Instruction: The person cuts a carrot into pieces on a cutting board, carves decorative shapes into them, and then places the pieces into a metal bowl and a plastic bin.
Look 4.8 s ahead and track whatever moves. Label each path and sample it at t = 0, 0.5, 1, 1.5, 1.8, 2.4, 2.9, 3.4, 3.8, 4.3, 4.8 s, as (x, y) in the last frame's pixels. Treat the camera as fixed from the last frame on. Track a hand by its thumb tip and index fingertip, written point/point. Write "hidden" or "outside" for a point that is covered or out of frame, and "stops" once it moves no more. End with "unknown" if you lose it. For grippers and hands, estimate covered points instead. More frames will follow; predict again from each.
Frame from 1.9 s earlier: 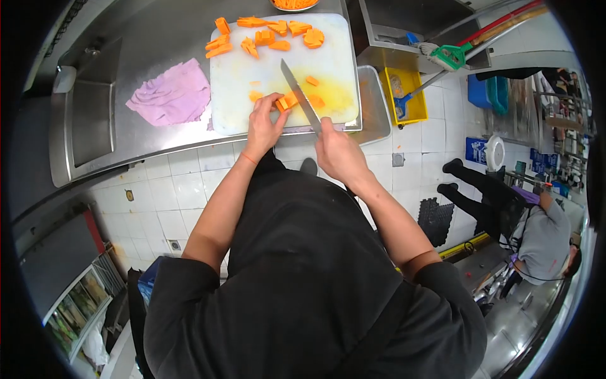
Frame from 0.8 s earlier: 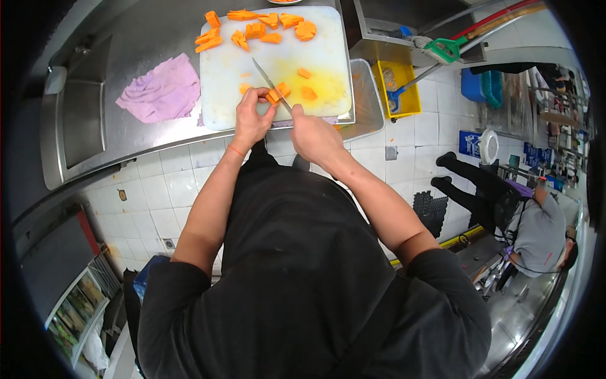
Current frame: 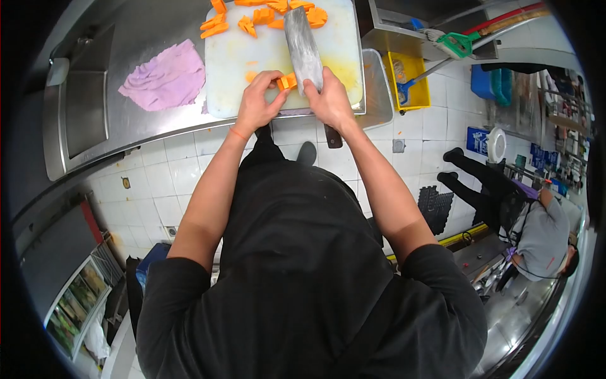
steel cleaver with dark wooden handle: (307, 63) (303, 65) (312, 67) (315, 85) (315, 91) (315, 88) (309, 82) (304, 76) (309, 72) (335, 66) (371, 97)
left hand: (287, 91)/(281, 77) (286, 90)/(281, 77) (286, 90)/(281, 75) (287, 91)/(283, 76) (286, 91)/(282, 76) (285, 91)/(282, 76) (285, 92)/(283, 77) (285, 91)/(284, 77) (285, 90)/(283, 75) (326, 100)/(332, 78) (295, 80)/(305, 54)
right hand: (306, 81)/(315, 77) (302, 88)/(311, 85) (307, 90)/(317, 84) (319, 104)/(326, 103) (319, 113)/(328, 116) (321, 113)/(330, 113) (314, 105)/(322, 104) (307, 99)/(315, 101) (309, 95)/(312, 96) (335, 88)/(330, 89) (371, 118)/(366, 111)

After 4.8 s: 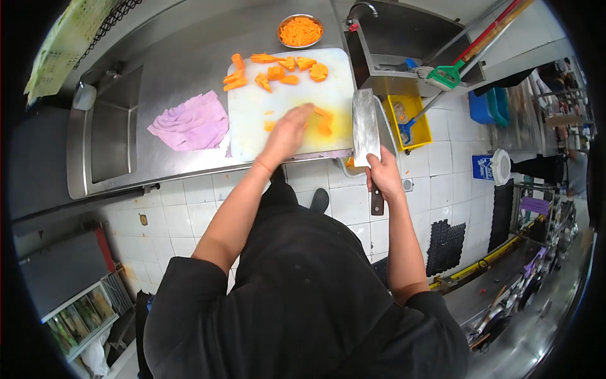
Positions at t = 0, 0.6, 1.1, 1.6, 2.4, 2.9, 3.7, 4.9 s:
steel cleaver with dark wooden handle: (367, 137) (354, 159) (346, 168) (330, 153) (319, 147) (318, 147) (313, 139) (300, 152)
notched carrot block: (292, 126) (289, 132) (296, 144) (293, 134) stops
left hand: (305, 128)/(311, 106) (293, 149)/(308, 131) (298, 158)/(302, 134) (294, 140)/(291, 125) (293, 141)/(298, 124) (294, 140)/(293, 122) (293, 141)/(295, 124) (297, 146)/(292, 141)
right hand: (368, 155)/(365, 150) (356, 180)/(355, 176) (348, 189)/(348, 183) (333, 175)/(332, 169) (324, 165)/(323, 161) (324, 164)/(323, 160) (315, 155)/(315, 155) (319, 183)/(313, 157)

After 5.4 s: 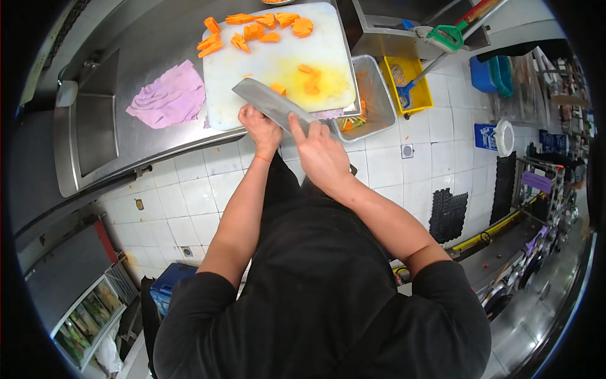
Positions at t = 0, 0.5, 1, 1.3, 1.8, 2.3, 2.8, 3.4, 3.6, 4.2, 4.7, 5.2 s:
steel cleaver with dark wooden handle: (282, 113) (274, 105) (273, 101) (305, 70) (335, 59) (349, 106) (339, 118) (313, 113) (311, 112) (308, 113) (299, 100) (295, 94)
notched carrot block: (276, 91) (277, 89) (275, 87) (279, 96) (279, 96) (280, 97) (275, 98) (286, 98) stops
left hand: (280, 107)/(274, 103) (280, 106)/(273, 101) (279, 100)/(273, 98) (271, 101)/(259, 76) (284, 39)/(294, 45) (279, 98)/(276, 82) (274, 100)/(269, 80) (282, 108)/(284, 89) stops
right hand: (306, 147)/(297, 115) (296, 137)/(289, 108) (292, 130)/(287, 102) (327, 108)/(324, 91) (340, 82)/(334, 74) (355, 133)/(355, 131) (345, 149)/(349, 147) (324, 134)/(326, 128) (321, 134)/(325, 128) (319, 141)/(325, 136) (312, 128)/(314, 120) (309, 121)/(311, 116)

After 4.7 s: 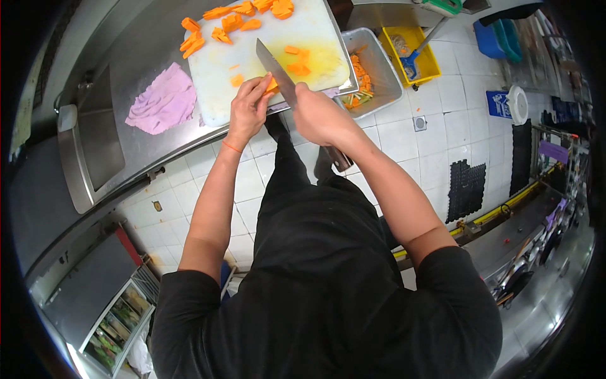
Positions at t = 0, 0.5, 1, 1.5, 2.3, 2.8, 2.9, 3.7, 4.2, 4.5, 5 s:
steel cleaver with dark wooden handle: (285, 84) (280, 79) (274, 72) (326, 88) (292, 87) (288, 88) (288, 87) (280, 79) (282, 84) (277, 78) (280, 82)
notched carrot block: (272, 85) (271, 86) (269, 85) (271, 86) (264, 86) stops
left hand: (270, 95)/(272, 75) (270, 95)/(269, 73) (270, 96)/(269, 72) (275, 94)/(268, 75) (271, 95)/(260, 76) (271, 95)/(262, 78) (270, 95)/(262, 78) (268, 95)/(259, 77) (268, 96)/(260, 78) (267, 94)/(260, 77) (268, 94)/(265, 77)
right hand: (302, 112)/(304, 103) (299, 105)/(301, 99) (294, 104)/(296, 93) (329, 116)/(336, 105) (290, 105)/(300, 104) (289, 107)/(298, 105) (288, 107)/(298, 106) (280, 100)/(292, 95) (287, 106)/(299, 99) (278, 98)/(292, 94) (284, 104)/(299, 98)

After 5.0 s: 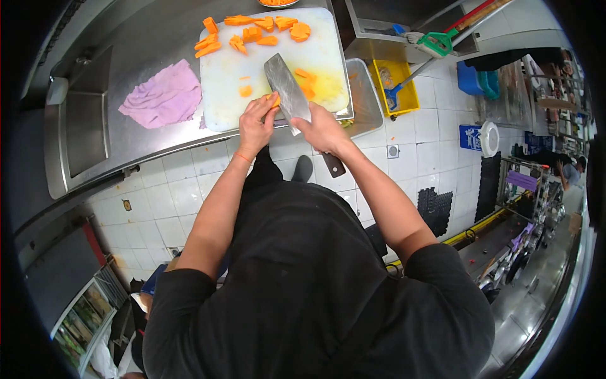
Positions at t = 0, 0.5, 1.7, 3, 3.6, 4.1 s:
steel cleaver with dark wooden handle: (292, 100) (295, 85) (322, 114) (291, 104) (296, 97) (302, 108)
left hand: (276, 109)/(277, 93) (277, 106)/(262, 79) (271, 108)/(269, 95) (275, 115)/(275, 98) stops
right hand: (294, 121)/(304, 118) (295, 104)/(306, 96) (325, 135)/(326, 125) (295, 122)/(305, 117) (298, 120)/(307, 116) (304, 126)/(313, 123)

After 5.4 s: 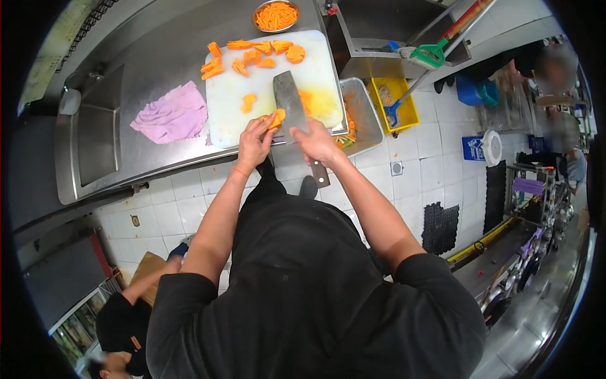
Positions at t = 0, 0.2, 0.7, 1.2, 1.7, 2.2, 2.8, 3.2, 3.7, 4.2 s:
steel cleaver with dark wooden handle: (294, 114) (305, 110) (303, 128) (296, 124) (290, 115) (306, 123) (303, 126) (297, 121) (307, 109) (273, 117)
notched carrot block: (276, 118) (276, 119) (277, 120) (277, 120) (277, 120) (279, 118) (279, 119) (276, 118) (274, 117) (239, 106)
left hand: (274, 130)/(275, 113) (276, 129)/(276, 111) (279, 128)/(279, 112) (278, 128)/(279, 110) (278, 129)/(278, 110) (279, 127)/(279, 111) (278, 126)/(281, 111) (278, 127)/(281, 110) (275, 125)/(272, 102) (239, 105)/(240, 87)
right hand: (291, 130)/(299, 126) (305, 127)/(312, 124) (307, 146)/(315, 143) (304, 142)/(313, 138) (298, 134)/(306, 131) (310, 141)/(318, 137) (311, 144)/(317, 141) (302, 138)/(309, 136) (307, 127)/(314, 124) (282, 135)/(285, 127)

